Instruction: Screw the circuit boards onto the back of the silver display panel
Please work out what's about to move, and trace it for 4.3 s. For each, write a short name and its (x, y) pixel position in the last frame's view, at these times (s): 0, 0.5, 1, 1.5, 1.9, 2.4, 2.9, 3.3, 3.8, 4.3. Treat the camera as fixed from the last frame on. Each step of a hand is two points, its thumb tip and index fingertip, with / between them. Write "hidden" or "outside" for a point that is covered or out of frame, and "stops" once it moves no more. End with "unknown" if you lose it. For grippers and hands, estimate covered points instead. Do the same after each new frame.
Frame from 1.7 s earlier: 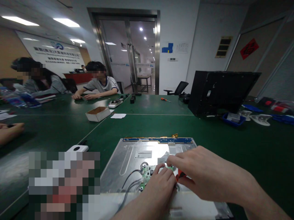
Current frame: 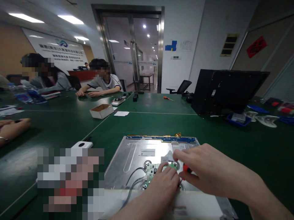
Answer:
left hand: (179, 189)/(181, 182) (180, 189)/(182, 181) (179, 189)/(181, 183) (179, 189)/(181, 183) (180, 189)/(181, 185) (179, 188)/(181, 182) (177, 188)/(181, 183) (177, 189)/(179, 185) (177, 188)/(178, 187) (177, 192)/(178, 188)
right hand: (184, 172)/(179, 169) (184, 170)/(181, 170) (187, 175)/(184, 174) (188, 174)/(184, 173) (190, 176)/(185, 176) (190, 175)/(185, 176) (187, 170)/(182, 169) (190, 173)/(185, 171) (191, 172)/(187, 169) (190, 173)/(188, 172)

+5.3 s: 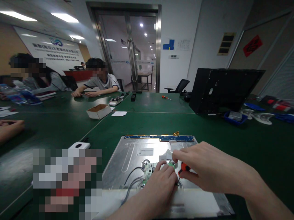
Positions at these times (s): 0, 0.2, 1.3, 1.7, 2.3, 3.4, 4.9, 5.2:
right hand: (184, 172)/(179, 169) (182, 170)/(179, 166) (186, 169)/(184, 165) (184, 170)/(181, 167) (184, 174)/(178, 169) (181, 172)/(176, 170) (185, 174)/(179, 175) (183, 173)/(177, 172)

